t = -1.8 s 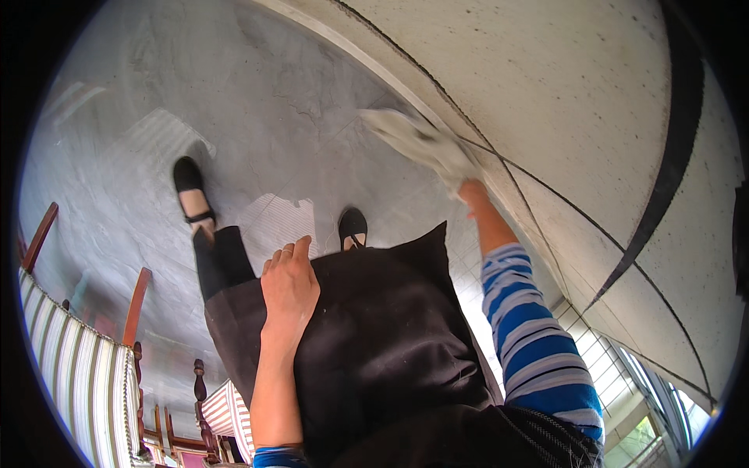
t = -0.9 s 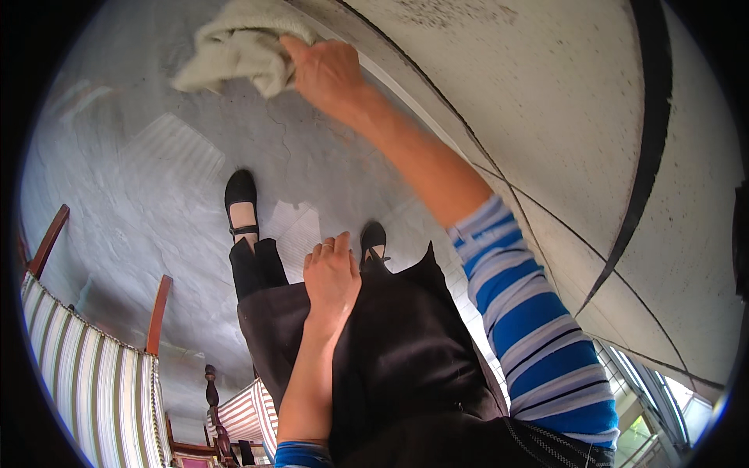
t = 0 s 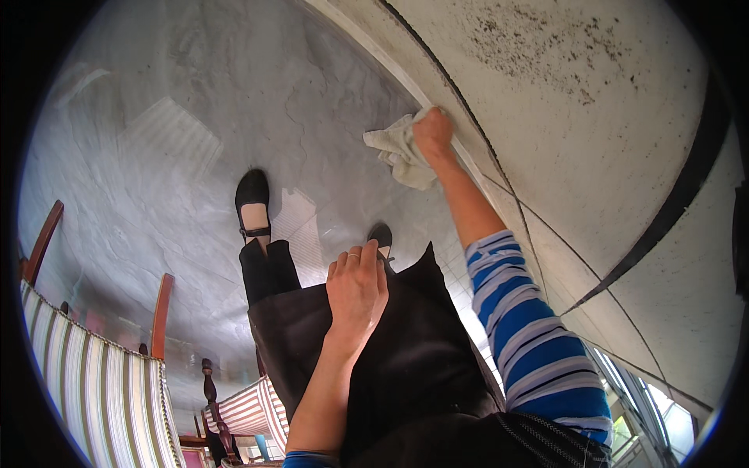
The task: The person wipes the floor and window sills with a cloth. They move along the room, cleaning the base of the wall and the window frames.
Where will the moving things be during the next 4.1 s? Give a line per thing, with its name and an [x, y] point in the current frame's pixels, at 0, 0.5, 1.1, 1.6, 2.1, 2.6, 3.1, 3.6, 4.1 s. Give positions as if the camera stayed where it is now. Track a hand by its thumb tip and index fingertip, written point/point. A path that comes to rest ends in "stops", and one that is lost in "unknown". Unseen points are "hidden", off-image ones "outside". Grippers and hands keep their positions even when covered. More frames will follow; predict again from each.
off-white cleaning cloth: [401, 150] [344, 116] [357, 141] [317, 110] [300, 82] [398, 160] [429, 223] [349, 147] [345, 123]
left hand: [375, 262]/[372, 243] [371, 254]/[365, 232] [383, 199]/[378, 173] [289, 44]/[291, 49] [342, 45]/[340, 37] [451, 185]/[449, 181] [405, 201]/[402, 193] [309, 61]/[303, 51] [378, 74]/[379, 69]
right hand: [422, 120]/[425, 118] [362, 86]/[356, 60] [383, 216]/[376, 183] [347, 121]/[336, 110] [368, 118]/[357, 100] [462, 223]/[452, 216] [452, 266]/[447, 255] [402, 205]/[401, 190] [424, 205]/[418, 198]

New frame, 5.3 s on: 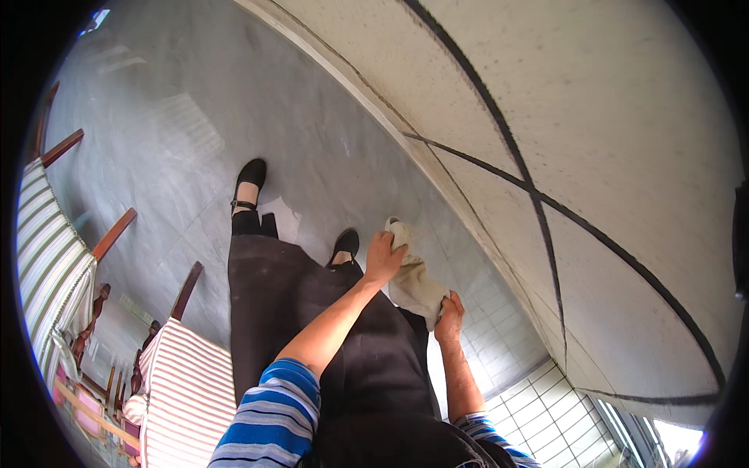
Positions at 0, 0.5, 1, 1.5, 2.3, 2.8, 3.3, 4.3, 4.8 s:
off-white cleaning cloth: [414, 284] [364, 286] [354, 327] outside hidden hidden [625, 385] [707, 372] [623, 380]
left hand: [403, 248]/[397, 240] [318, 266]/[311, 255] [235, 328]/[202, 298] unknown
right hand: [444, 300]/[438, 290] [451, 311]/[442, 307] [493, 348]/[482, 340] [555, 445]/[579, 416] unknown

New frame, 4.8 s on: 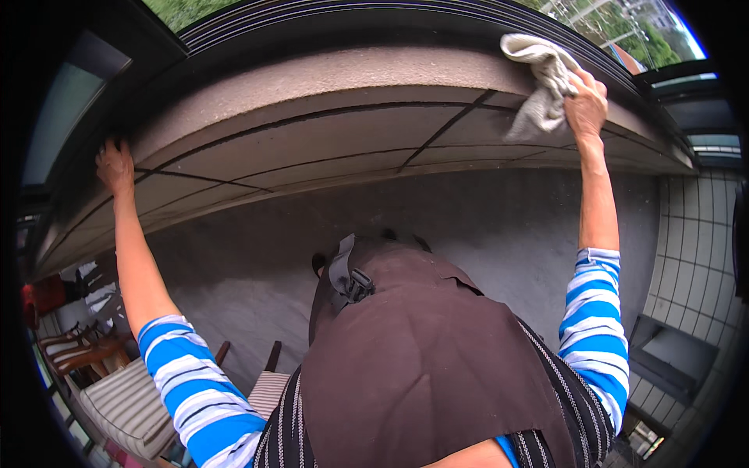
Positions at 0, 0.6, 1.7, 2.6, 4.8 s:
off-white cleaning cloth: [545, 84] [328, 223] [352, 160] [326, 180] [439, 209]
left hand: [122, 140]/[113, 138] [340, 230]/[332, 206] [401, 163]/[397, 149] [373, 162]/[356, 144] [209, 157]/[198, 151]
right hand: [569, 93]/[566, 76] [367, 205]/[347, 198] [403, 50]/[390, 44] [398, 50]/[388, 43] [458, 209]/[446, 195]

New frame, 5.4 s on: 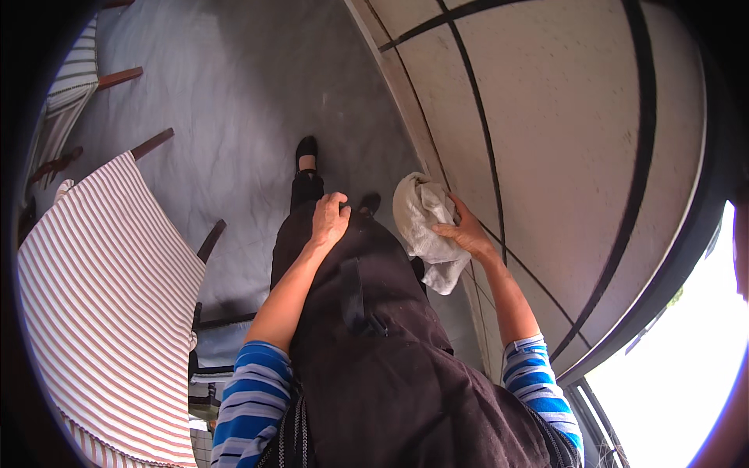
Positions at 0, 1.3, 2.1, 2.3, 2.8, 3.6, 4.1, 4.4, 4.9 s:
off-white cleaning cloth: [426, 226] [376, 134] [365, 126] [365, 127] [373, 141] [359, 79] [384, 126] [394, 150] [362, 101]
left hand: [345, 208]/[342, 200] [362, 139]/[361, 142] [357, 137]/[359, 142] [361, 134]/[363, 135] [351, 124]/[346, 121] [356, 119]/[354, 113] [358, 135]/[358, 131] [358, 133]/[359, 131] [361, 140]/[361, 138]
right hand: [430, 229]/[447, 193] [400, 153]/[398, 150] [450, 95]/[454, 82] [433, 119]/[442, 109] [397, 143]/[393, 140] [377, 72]/[383, 58] [406, 145]/[412, 132] [413, 155]/[423, 142] [379, 72]/[379, 51]

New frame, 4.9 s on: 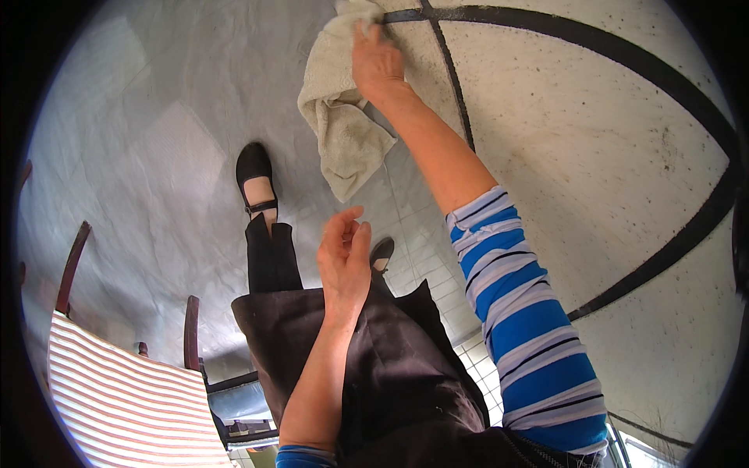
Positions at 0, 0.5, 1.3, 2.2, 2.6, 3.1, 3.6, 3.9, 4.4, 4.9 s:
off-white cleaning cloth: [339, 111] [366, 131] [346, 114] [334, 97] [336, 98] [348, 118] [385, 178] [403, 195] [375, 150] [379, 155]
left hand: [365, 227]/[362, 214] [361, 224]/[360, 210] [363, 222]/[362, 209] [359, 217]/[362, 205] [367, 221]/[366, 207] [372, 227]/[371, 215] [382, 242]/[381, 227] [407, 259]/[405, 247] [404, 252]/[403, 239] [418, 265]/[415, 255]
right hand: [365, 55]/[361, 17] [413, 157]/[416, 134] [386, 100]/[388, 90] [347, 32]/[355, 15] [357, 44]/[359, 37] [395, 107]/[398, 100] [443, 211]/[442, 205] [426, 220]/[432, 209] [387, 111]/[389, 88] [408, 144]/[409, 115]

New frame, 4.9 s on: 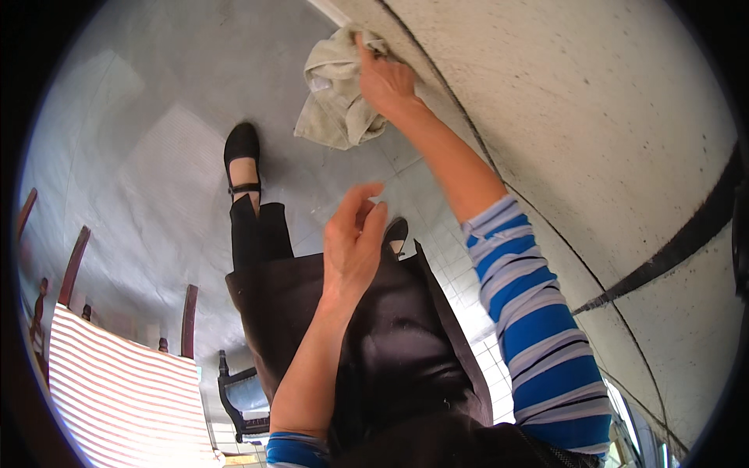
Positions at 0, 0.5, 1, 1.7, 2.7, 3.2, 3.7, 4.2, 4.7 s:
off-white cleaning cloth: [336, 94] [341, 97] [356, 112] [314, 80] [323, 86] [401, 153] [296, 98] [295, 171] [313, 130]
left hand: [375, 210]/[375, 198] [366, 208]/[366, 197] [368, 210]/[367, 198] [341, 201]/[343, 188] [345, 199]/[349, 188] [345, 189]/[348, 177] [315, 174]/[307, 154] [238, 139]/[243, 131] outside
right hand: [368, 74]/[360, 41] [385, 99]/[383, 86] [439, 159]/[440, 157] [304, 29]/[296, 11] [334, 49]/[337, 24] [431, 196]/[437, 185] [296, 89]/[294, 78] [350, 228]/[348, 215] [380, 283]/[377, 281]

